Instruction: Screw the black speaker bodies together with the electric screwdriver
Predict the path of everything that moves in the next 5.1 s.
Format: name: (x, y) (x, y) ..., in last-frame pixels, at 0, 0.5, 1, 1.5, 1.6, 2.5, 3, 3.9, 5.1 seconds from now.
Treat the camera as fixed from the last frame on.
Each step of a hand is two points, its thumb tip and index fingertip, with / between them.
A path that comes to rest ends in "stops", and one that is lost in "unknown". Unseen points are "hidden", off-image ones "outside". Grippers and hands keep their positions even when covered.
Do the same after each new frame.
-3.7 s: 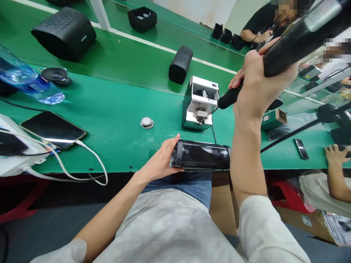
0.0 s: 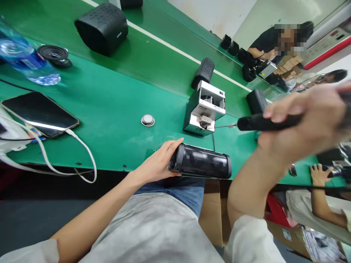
black electric screwdriver: (307, 117) (290, 82) (315, 114) (306, 95) (303, 88) (304, 153) (304, 195) outside (302, 71)
right hand: (337, 88)/(339, 101) (267, 69)/(274, 77) (331, 82)/(330, 90) unknown

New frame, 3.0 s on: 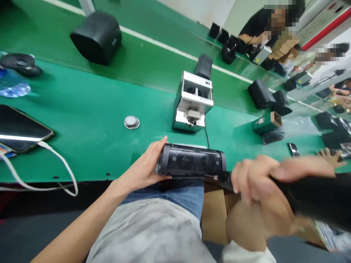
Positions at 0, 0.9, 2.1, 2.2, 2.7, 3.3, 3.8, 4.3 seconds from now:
black electric screwdriver: (293, 194) outside (282, 35) (288, 43) outside (317, 183) (344, 193) outside
black speaker body: (192, 161) (192, 162) (192, 162) (191, 161) (191, 161) (192, 160) (191, 161) (174, 152)
left hand: (170, 174)/(167, 136) (168, 174)/(168, 135) (169, 172)/(168, 135) (169, 172)/(168, 135) (171, 173)/(165, 133) (170, 172)/(171, 140) (168, 170)/(171, 142) (145, 162)/(140, 132)

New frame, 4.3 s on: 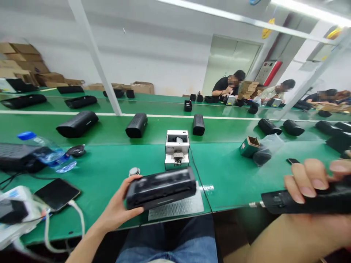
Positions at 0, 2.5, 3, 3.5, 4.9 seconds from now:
black electric screwdriver: (318, 199) (227, 188) (221, 172) (211, 144) (168, 142)
black speaker body: (161, 188) (169, 127) stops
black speaker body: (137, 125) (171, 187) (193, 198) (188, 197) (187, 197)
left hand: (141, 203)/(138, 178) (151, 208)/(156, 179) (170, 229)/(173, 188) (165, 218)/(161, 177) (167, 219)/(162, 177)
right hand: outside/(331, 172) (223, 179)/(225, 181) unknown

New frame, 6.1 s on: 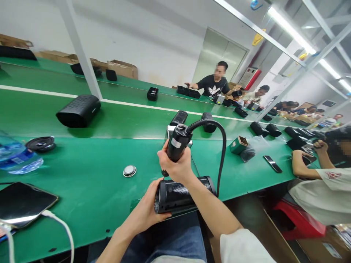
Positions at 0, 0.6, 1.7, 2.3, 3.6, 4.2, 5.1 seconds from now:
black electric screwdriver: (177, 146) (213, 129) (208, 139) (203, 144) (208, 120) (215, 125) (223, 150)
left hand: (167, 211)/(166, 179) (172, 214)/(168, 178) (172, 217)/(168, 178) (166, 206)/(164, 179) (171, 215)/(167, 178) (171, 214)/(168, 178) (166, 203)/(163, 180)
right hand: (149, 156)/(164, 153) (191, 123)/(198, 121) (197, 129)/(202, 131) (179, 146)/(190, 146) (191, 117)/(197, 121) (197, 123)/(204, 124) (199, 149)/(208, 150)

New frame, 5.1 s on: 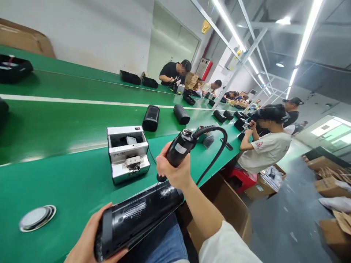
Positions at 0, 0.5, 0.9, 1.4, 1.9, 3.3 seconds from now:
black electric screwdriver: (177, 153) (173, 153) (183, 143) (145, 120) (183, 131) (192, 148)
black speaker body: (140, 216) (139, 217) (149, 211) (147, 213) (147, 213) hidden
left hand: (119, 236)/(110, 207) (120, 235)/(111, 204) (126, 249)/(114, 207) (127, 251)/(114, 207) (126, 248)/(114, 207) unknown
right hand: (144, 162)/(160, 156) (141, 163)/(158, 160) (154, 143)/(165, 134) (116, 123)/(130, 122) (161, 132)/(170, 129) (174, 149)/(181, 150)

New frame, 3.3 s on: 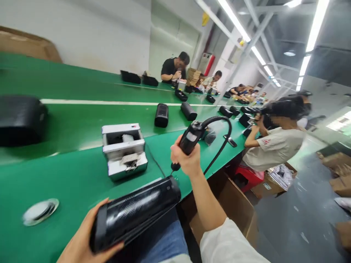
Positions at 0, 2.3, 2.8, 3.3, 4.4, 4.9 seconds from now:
black electric screwdriver: (188, 142) hidden hidden (139, 155) hidden outside
black speaker body: hidden (144, 216) (142, 216) (146, 206) (143, 209) (140, 214)

